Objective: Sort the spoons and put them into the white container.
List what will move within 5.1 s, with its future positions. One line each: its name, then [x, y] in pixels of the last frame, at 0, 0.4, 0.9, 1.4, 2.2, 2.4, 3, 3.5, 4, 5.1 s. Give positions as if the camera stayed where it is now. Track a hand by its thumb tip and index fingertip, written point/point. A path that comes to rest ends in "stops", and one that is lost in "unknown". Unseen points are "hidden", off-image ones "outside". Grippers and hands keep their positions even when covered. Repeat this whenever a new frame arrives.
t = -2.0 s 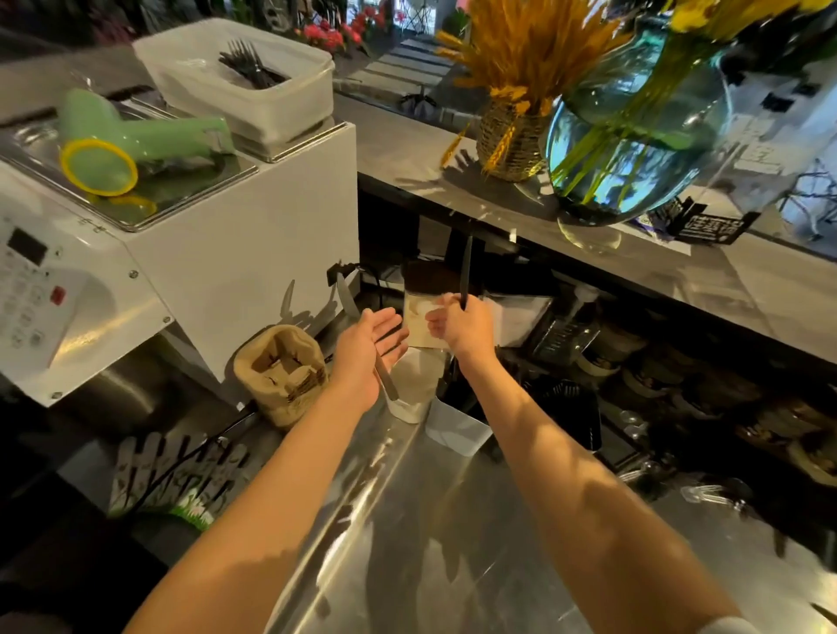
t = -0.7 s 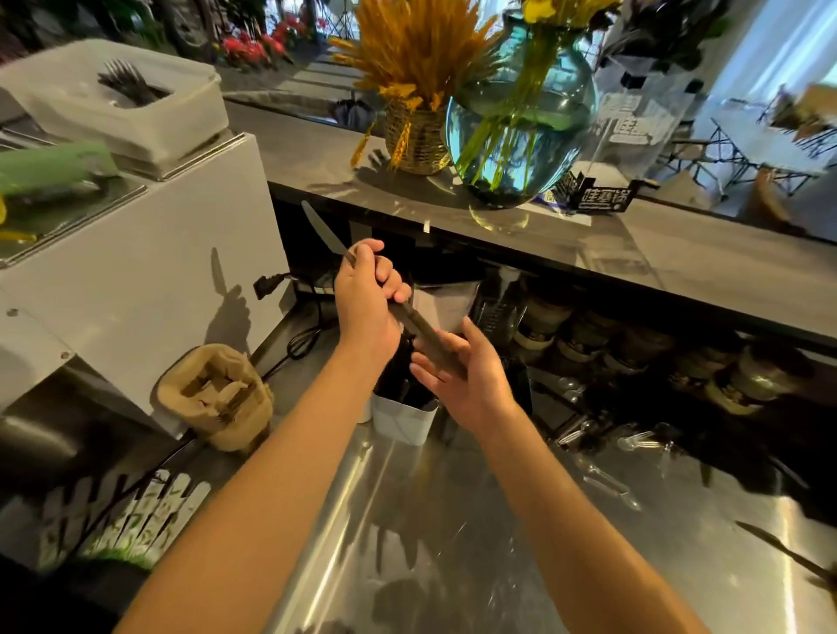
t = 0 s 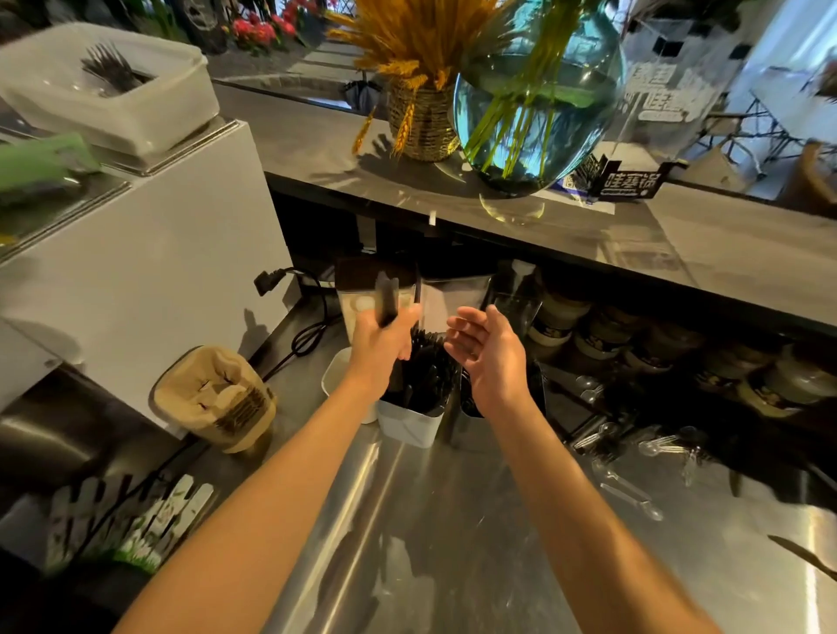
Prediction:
pile of black and clear plastic cutlery: [628, 438] [628, 438] [628, 438] [628, 438] [658, 433] [657, 442] [668, 464] [660, 474] [669, 505] [655, 501]
left hand: [416, 309]/[406, 332] [432, 322]/[442, 335] [452, 359]/[453, 329] [647, 417]/[628, 390] [696, 408]/[665, 375] [680, 415]/[660, 380] [696, 421]/[661, 404] [715, 437]/[695, 408] [735, 461]/[717, 438] [818, 514]/[803, 500]
right hand: [489, 310]/[456, 317] [490, 321]/[459, 328] [569, 365]/[537, 362] [727, 426]/[708, 416] [721, 413]/[716, 398] [718, 428]/[711, 410] [768, 456]/[750, 449] [744, 452]/[738, 445] outside/[834, 482] outside

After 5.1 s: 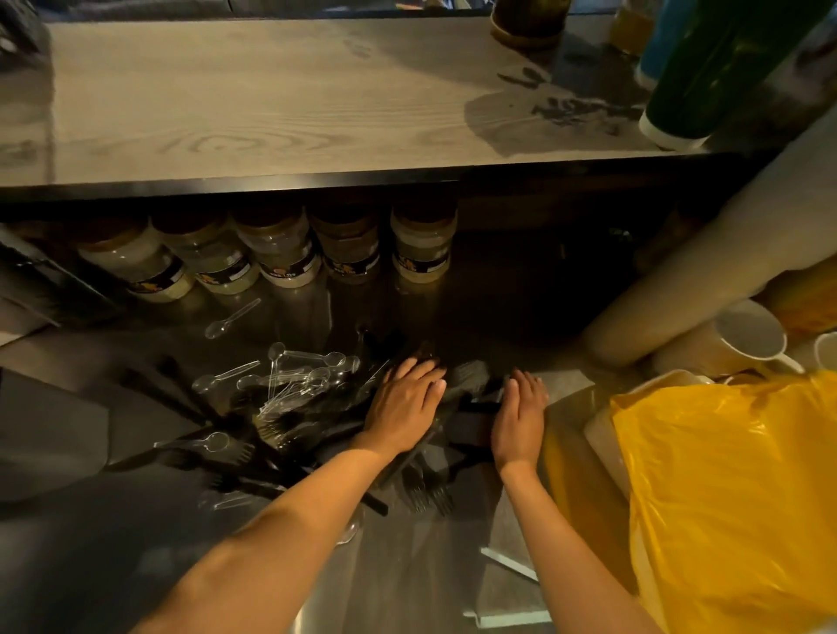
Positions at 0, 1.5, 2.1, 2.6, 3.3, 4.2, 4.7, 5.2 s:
pile of black and clear plastic cutlery: [327, 425] [294, 433] [324, 439] [300, 435] [274, 441] [280, 450] stops
handful of mixed plastic cutlery: hidden hidden hidden hidden hidden [334, 431] [348, 432] [308, 458]
left hand: [438, 377]/[443, 362] [170, 371]/[191, 358] [275, 397]/[281, 379] [199, 416]/[240, 412] [201, 410]/[217, 396] [275, 427]/[311, 438] [290, 447]/[282, 499] [185, 361]/[210, 382]
right hand: [515, 380]/[513, 373] [234, 355]/[244, 351] [375, 420]/[424, 434] [312, 394]/[336, 419] [280, 399]/[335, 412] [335, 402]/[326, 411] [348, 401]/[342, 401] [302, 432]/[297, 435]

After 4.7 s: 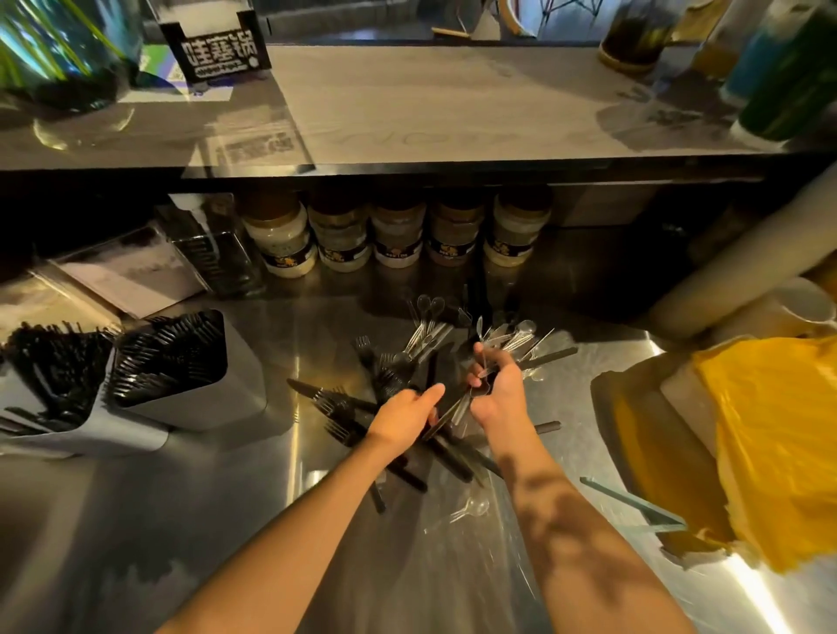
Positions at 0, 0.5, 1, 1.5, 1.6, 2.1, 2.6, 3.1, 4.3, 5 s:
handful of mixed plastic cutlery: [481, 376] [450, 396] [431, 391] [423, 364] [426, 363] [424, 409] [342, 432] [154, 425] outside outside
small bunch of black plastic forks: hidden [356, 347] [344, 328] [334, 328] [334, 327] [312, 362] [242, 423] outside outside outside
clear plastic spoon: hidden hidden hidden hidden hidden [477, 367] [357, 348] [170, 348] hidden hidden
left hand: [440, 385]/[436, 426] [359, 313]/[379, 330] [301, 275]/[335, 272] [327, 288]/[355, 303] [333, 294]/[362, 308] [344, 319]/[353, 344] [293, 378]/[294, 387] outside outside outside
right hand: [478, 352]/[476, 351] [441, 377]/[441, 377] [416, 368]/[407, 365] [404, 342]/[408, 347] [407, 343]/[410, 344] [399, 389]/[396, 384] [291, 413]/[269, 409] [106, 414]/[105, 421] outside outside

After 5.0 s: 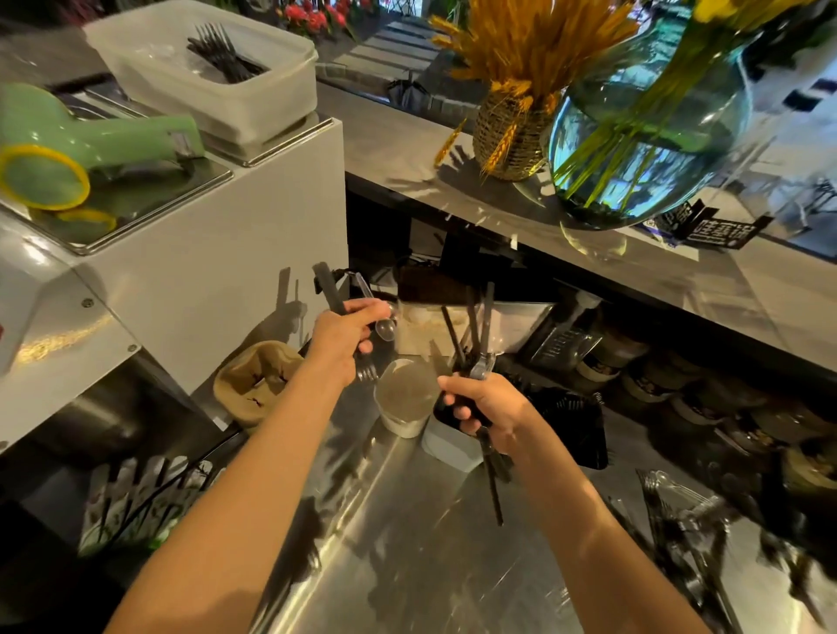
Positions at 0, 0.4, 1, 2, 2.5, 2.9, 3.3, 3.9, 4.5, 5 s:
handful of mixed plastic cutlery: [476, 386] [492, 382] [473, 400] [520, 379] [537, 366] [542, 370] [554, 379] [531, 373] [583, 440] [664, 489]
small bunch of black plastic forks: [345, 323] [371, 359] [427, 326] [374, 337] [442, 360] [451, 373] [388, 337] [400, 338] [482, 382] [551, 376]
clear plastic spoon: hidden [524, 348] [476, 353] hidden hidden hidden hidden hidden hidden hidden
clear plastic spoon: hidden hidden hidden [505, 410] [497, 389] [505, 390] [422, 357] hidden hidden hidden
left hand: [386, 313]/[382, 308] [405, 362]/[405, 352] [472, 331]/[471, 322] [401, 337]/[404, 340] [482, 357]/[468, 383] [495, 388]/[480, 393] [425, 355]/[412, 352] [419, 327]/[427, 348] [498, 347]/[520, 355] [530, 318]/[567, 350]
right hand: [436, 382]/[447, 393] [462, 362]/[472, 371] [433, 412]/[455, 422] [498, 343]/[507, 359] [524, 330]/[524, 341] [537, 337]/[532, 349] [555, 344]/[555, 354] [526, 331]/[525, 343] [555, 413]/[542, 411] [644, 448]/[638, 448]

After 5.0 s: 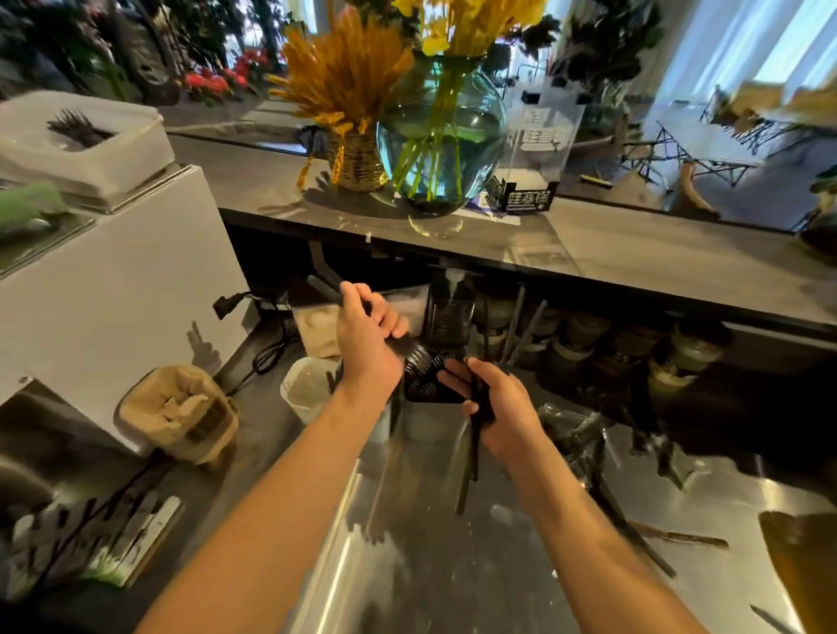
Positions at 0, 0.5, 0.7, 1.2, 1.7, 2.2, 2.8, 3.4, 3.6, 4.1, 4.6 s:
handful of mixed plastic cutlery: [484, 390] [546, 371] [569, 350] [585, 316] [585, 332] [551, 341] [535, 347] [523, 355] [528, 369] [536, 423] [551, 414]
small bunch of black plastic forks: [373, 320] [469, 338] [483, 353] [463, 372] [437, 311] [408, 323] hidden hidden hidden hidden hidden
black plastic knife: hidden hidden hidden hidden hidden hidden hidden [502, 340] [500, 345] [498, 375] [431, 331]
left hand: [349, 281]/[374, 297] [479, 316]/[495, 340] [479, 321]/[491, 336] [512, 383]/[508, 377] [440, 310]/[458, 317] [432, 312]/[429, 328] [444, 348]/[450, 344] [462, 362]/[451, 337] [463, 322]/[500, 337] [483, 347]/[506, 353] [415, 302]/[437, 307]
right hand: [466, 363]/[461, 364] [527, 357]/[528, 359] [550, 347]/[547, 347] [571, 313]/[572, 309] [566, 322]/[566, 322] [527, 334]/[528, 335] [512, 339]/[514, 339] [494, 346]/[504, 361] [496, 357]/[505, 382] [516, 395]/[495, 405] [531, 381]/[512, 392]

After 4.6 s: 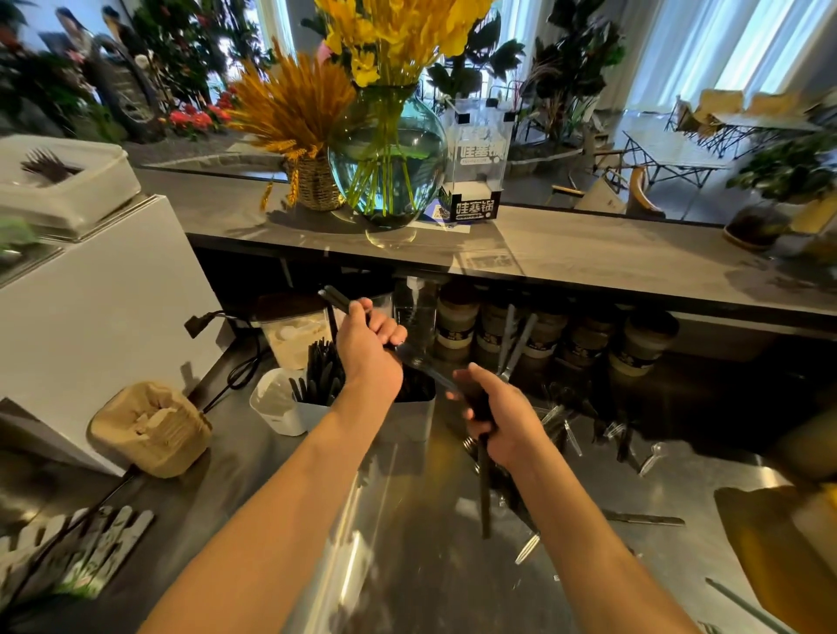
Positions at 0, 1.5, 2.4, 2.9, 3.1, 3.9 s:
handful of mixed plastic cutlery: [487, 399] [458, 307] [395, 367] [370, 368] [384, 373] [398, 334]
black plastic knife: [373, 329] [304, 353] [321, 348] [315, 336] [297, 334] [319, 346]
left hand: [358, 305]/[375, 306] [315, 326]/[325, 320] [308, 313]/[337, 316] [312, 304]/[332, 301] [292, 303]/[311, 297] [319, 315]/[335, 314]
right hand: [467, 370]/[451, 382] [451, 308]/[455, 307] [392, 332]/[376, 354] [355, 339]/[345, 357] [365, 344]/[358, 347] [415, 315]/[414, 306]

